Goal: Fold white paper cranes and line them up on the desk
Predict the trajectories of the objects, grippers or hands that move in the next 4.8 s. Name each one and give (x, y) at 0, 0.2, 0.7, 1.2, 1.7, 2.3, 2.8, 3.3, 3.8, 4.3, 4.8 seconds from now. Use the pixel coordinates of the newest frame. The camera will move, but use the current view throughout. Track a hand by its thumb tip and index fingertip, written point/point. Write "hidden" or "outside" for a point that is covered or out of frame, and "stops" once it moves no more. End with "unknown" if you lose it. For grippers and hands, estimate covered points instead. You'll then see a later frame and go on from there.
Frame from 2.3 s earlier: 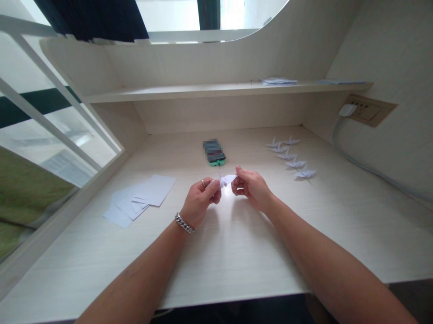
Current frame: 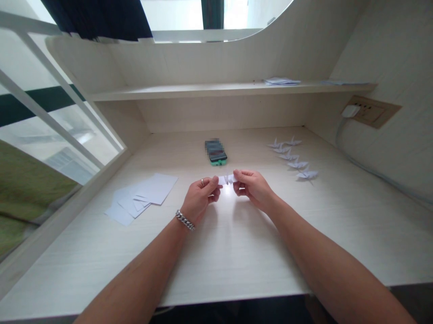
white paper crane: (227, 180) (225, 180) (227, 180) (222, 174) (225, 177) (238, 164) (311, 137) (307, 139) (300, 139) stops
left hand: (221, 178)/(219, 188) (218, 176)/(215, 188) (214, 175)/(212, 189) (217, 177)/(212, 186) (221, 182)/(218, 187) (227, 190)/(223, 197) (229, 188)/(225, 198) (228, 187)/(223, 194) (230, 185)/(224, 192) (231, 183)/(225, 191) (229, 186)/(223, 192)
right hand: (234, 171)/(237, 182) (233, 171)/(234, 181) (232, 172)/(236, 184) (230, 174)/(235, 179) (230, 179)/(231, 183) (243, 168)/(241, 172) (311, 145)/(308, 148) (307, 145)/(305, 146) (300, 145)/(299, 146) stops

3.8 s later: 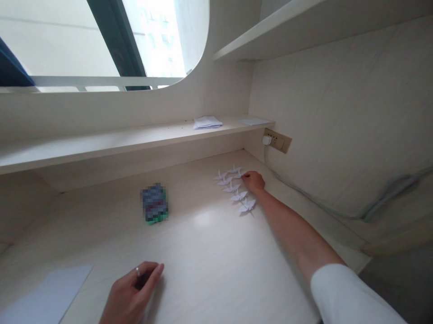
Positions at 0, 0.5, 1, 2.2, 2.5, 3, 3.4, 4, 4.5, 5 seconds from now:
white paper crane: (239, 175) (237, 175) (238, 175) (234, 191) stops
white square paper sheet: (58, 293) (58, 293) (58, 293) (58, 293) (58, 293) (62, 309) (48, 311) (169, 292) (177, 295) (178, 322)
left hand: (165, 268)/(163, 275) (164, 267)/(163, 275) (164, 269)/(162, 274) outside outside outside/(40, 322) outside outside outside outside
right hand: (243, 177)/(243, 176) (242, 177)/(242, 177) (242, 178)/(242, 178) (187, 256)/(190, 253) (187, 257)/(190, 254) (187, 260)/(190, 258) (185, 260)/(189, 257) (176, 280)/(184, 256) (193, 282)/(197, 258) outside

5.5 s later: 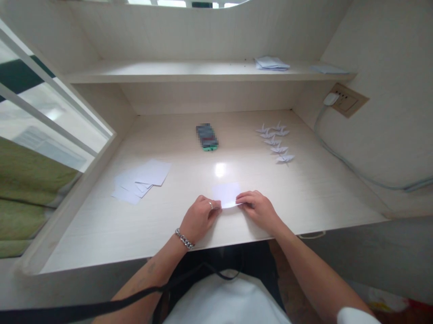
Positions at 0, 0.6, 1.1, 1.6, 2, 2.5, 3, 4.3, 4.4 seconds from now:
white square paper sheet: (227, 195) (232, 200) (233, 204) (234, 204) (236, 203) (235, 203) (233, 202) stops
left hand: (220, 209)/(223, 207) (223, 214)/(230, 208) (221, 222)/(224, 216) (230, 224)/(233, 215) (230, 222)/(235, 216) (225, 220)/(233, 217) (220, 220)/(225, 210) (219, 204)/(218, 201) (221, 206)/(221, 203)
right hand: (241, 204)/(235, 204) (247, 205)/(237, 209) (250, 214)/(240, 211) (252, 214)/(243, 211) (259, 217)/(254, 208) (255, 221)/(247, 206) (245, 214)/(236, 215) (245, 203)/(243, 192) (245, 206)/(242, 191)

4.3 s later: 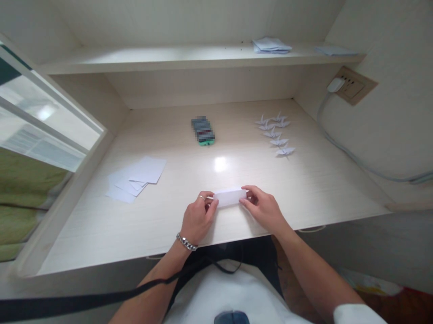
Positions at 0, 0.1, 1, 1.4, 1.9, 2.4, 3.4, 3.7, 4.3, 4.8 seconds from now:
left hand: (217, 202)/(216, 198) (219, 204)/(219, 201) (217, 219)/(225, 214) (218, 200)/(216, 198) (215, 197)/(212, 187) (212, 200)/(215, 188) (218, 201)/(219, 202) (215, 193)/(210, 187) (213, 194)/(207, 192) (213, 193)/(207, 193)
right hand: (243, 200)/(242, 189) (243, 203)/(240, 188) (249, 214)/(239, 212) (242, 195)/(241, 189) (239, 192)/(241, 183) (239, 202)/(233, 203) (237, 199)/(233, 197) (235, 192)/(237, 185) (236, 191)/(241, 193) (236, 191)/(241, 194)

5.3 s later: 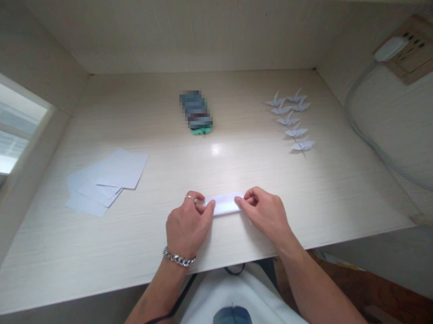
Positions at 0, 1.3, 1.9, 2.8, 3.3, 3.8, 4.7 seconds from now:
left hand: (210, 202)/(203, 202) (211, 203)/(204, 202) (211, 202)/(204, 204) (211, 202)/(204, 204) (212, 203)/(207, 204) (213, 206)/(214, 202) (227, 240)/(230, 218)
right hand: (240, 198)/(245, 202) (240, 199)/(245, 203) (240, 198)/(244, 202) (239, 198)/(244, 202) (239, 199)/(242, 197) (224, 225)/(222, 205) (238, 230)/(241, 206)

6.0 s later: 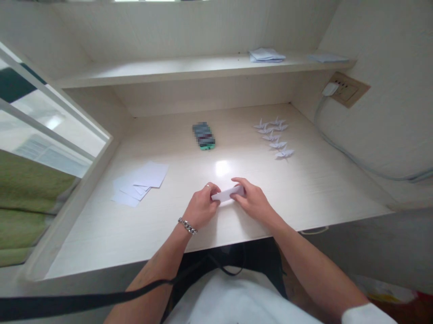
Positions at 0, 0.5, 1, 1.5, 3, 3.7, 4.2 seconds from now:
white square paper sheet: (227, 193) (214, 173) (211, 180) (212, 183) (216, 184) stops
left hand: (216, 201)/(220, 194) (213, 175)/(212, 177) (210, 171)/(208, 177) (208, 172)/(208, 175) (207, 171)/(206, 173) (209, 173)/(209, 178) (208, 173)/(209, 178)
right hand: (234, 194)/(231, 184) (216, 163)/(217, 163) (209, 165)/(211, 165) (208, 169)/(210, 167) (211, 174)/(211, 179) stops

